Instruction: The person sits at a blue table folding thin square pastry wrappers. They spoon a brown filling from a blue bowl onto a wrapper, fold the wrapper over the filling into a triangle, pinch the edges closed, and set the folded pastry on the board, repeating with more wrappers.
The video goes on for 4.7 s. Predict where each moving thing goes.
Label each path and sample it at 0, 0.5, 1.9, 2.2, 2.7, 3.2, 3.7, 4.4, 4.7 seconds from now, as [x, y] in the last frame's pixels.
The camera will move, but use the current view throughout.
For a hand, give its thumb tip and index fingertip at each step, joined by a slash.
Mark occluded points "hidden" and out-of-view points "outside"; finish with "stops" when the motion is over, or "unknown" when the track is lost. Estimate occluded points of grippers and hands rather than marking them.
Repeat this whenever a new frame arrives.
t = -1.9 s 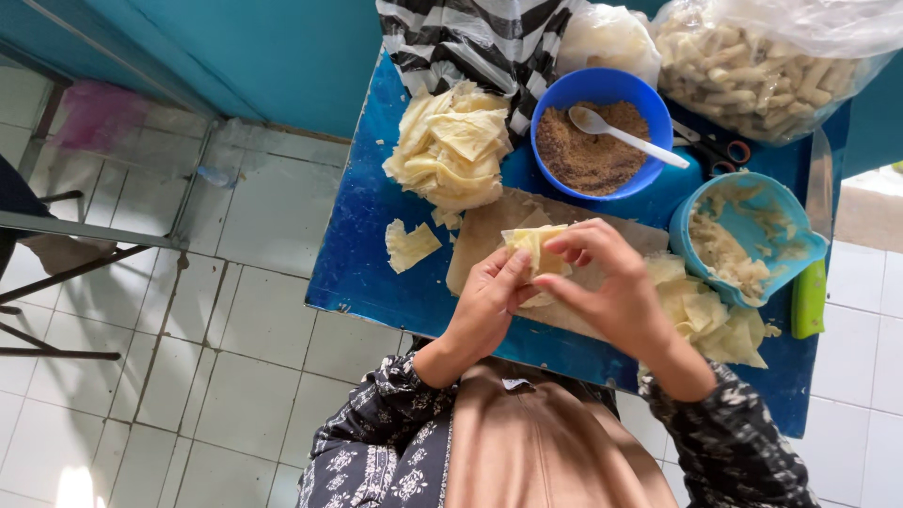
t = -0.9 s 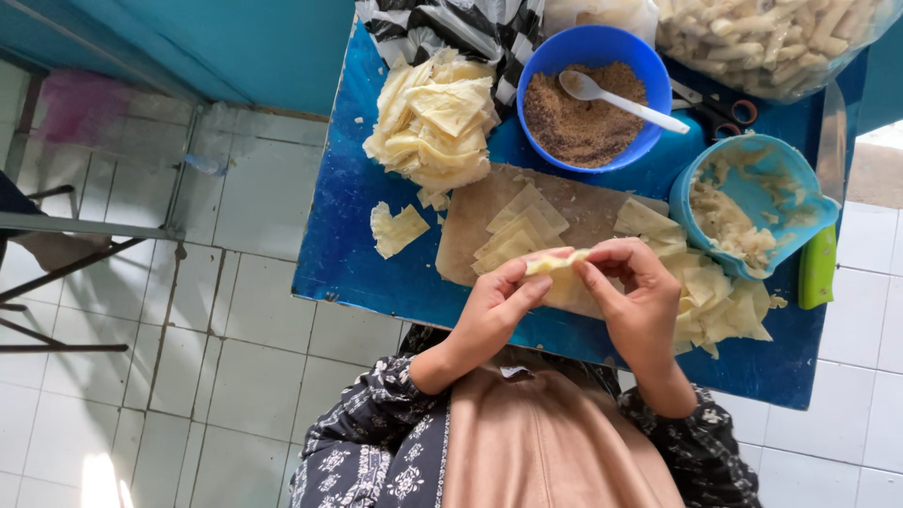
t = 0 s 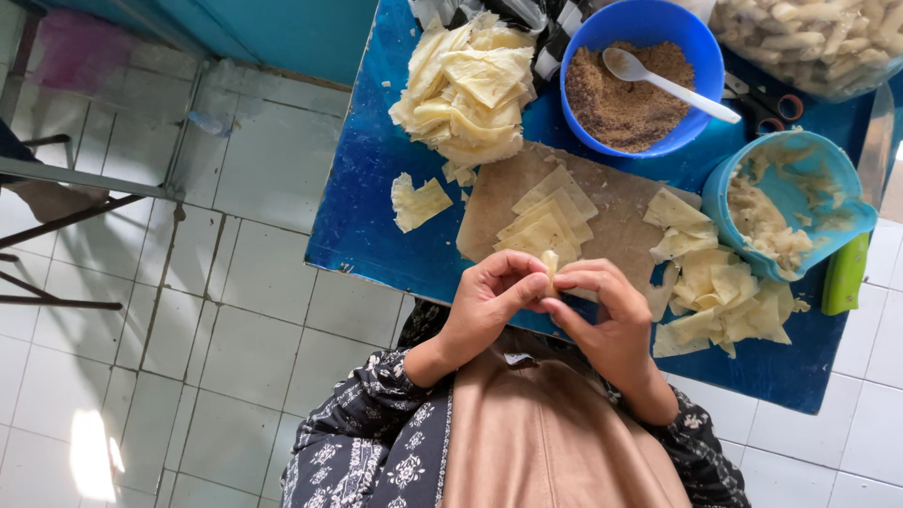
thin pale square pastry wrapper: [549, 271] [562, 272] [438, 223] [453, 219] [498, 244] [541, 295] [530, 281] [540, 265] [540, 265]
left hand: [539, 281]/[543, 272] [529, 259]/[535, 253] [526, 263]/[528, 239] [458, 219]/[453, 190] [471, 247]/[470, 241] [507, 303]/[502, 280] [518, 282]/[510, 277] [509, 263]/[502, 247] [507, 263]/[501, 249]
right hand: [559, 298]/[567, 278] [600, 264]/[585, 262] [554, 259]/[563, 253] [548, 256]/[556, 248] [512, 293]/[524, 242] [560, 290]/[558, 280] [543, 274]/[552, 254] [727, 254]/[738, 221] [743, 256]/[751, 241]

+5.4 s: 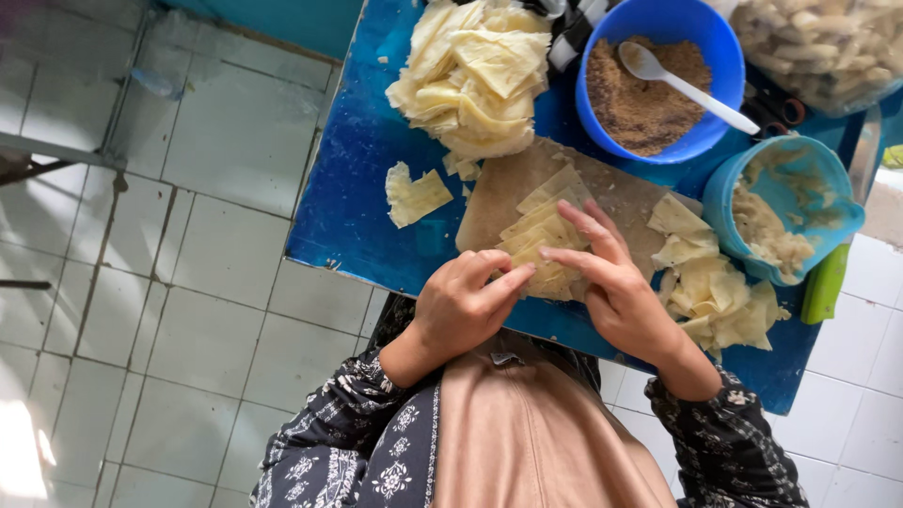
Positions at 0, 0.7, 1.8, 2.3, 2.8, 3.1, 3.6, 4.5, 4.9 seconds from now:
left hand: [520, 287]/[530, 269] [512, 286]/[523, 262] [521, 253]/[526, 217] stops
right hand: [597, 284]/[547, 254] [581, 279]/[545, 254] [592, 245]/[551, 211] [602, 227]/[576, 189] [618, 228]/[585, 183] [597, 231]/[561, 179] [608, 215]/[598, 180] [602, 214]/[560, 163] [639, 221]/[627, 172]

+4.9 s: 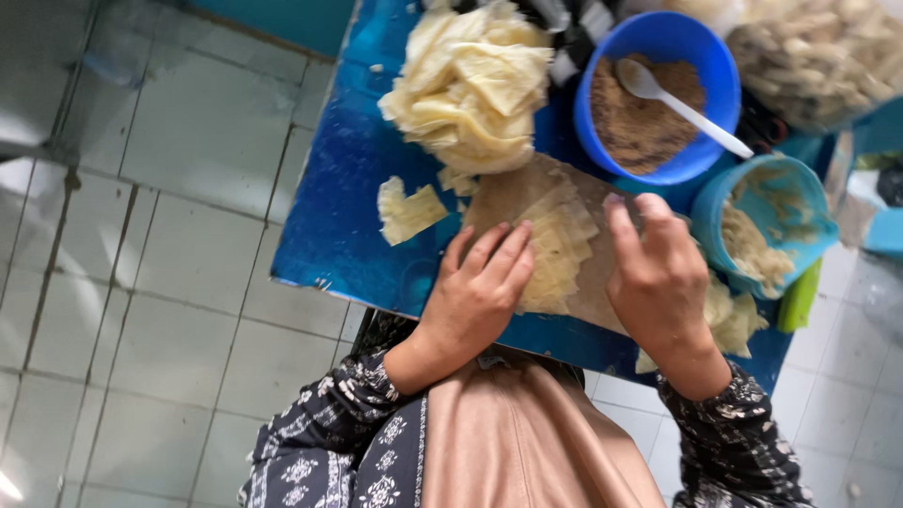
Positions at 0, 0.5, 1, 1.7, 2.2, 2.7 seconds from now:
thin pale square pastry wrapper: [546, 284] [546, 284] [546, 284] [571, 294] [624, 321] [655, 294]
left hand: [514, 275]/[528, 244] [536, 275]/[539, 244] [521, 265]/[528, 242] [534, 260]/[523, 259] [595, 345]/[617, 314] [622, 316]/[645, 301]
right hand: [636, 242]/[626, 193] [707, 305]/[734, 271] [631, 310]/[649, 284] [607, 311]/[637, 273] [641, 337]/[688, 290] [674, 308]/[740, 264]

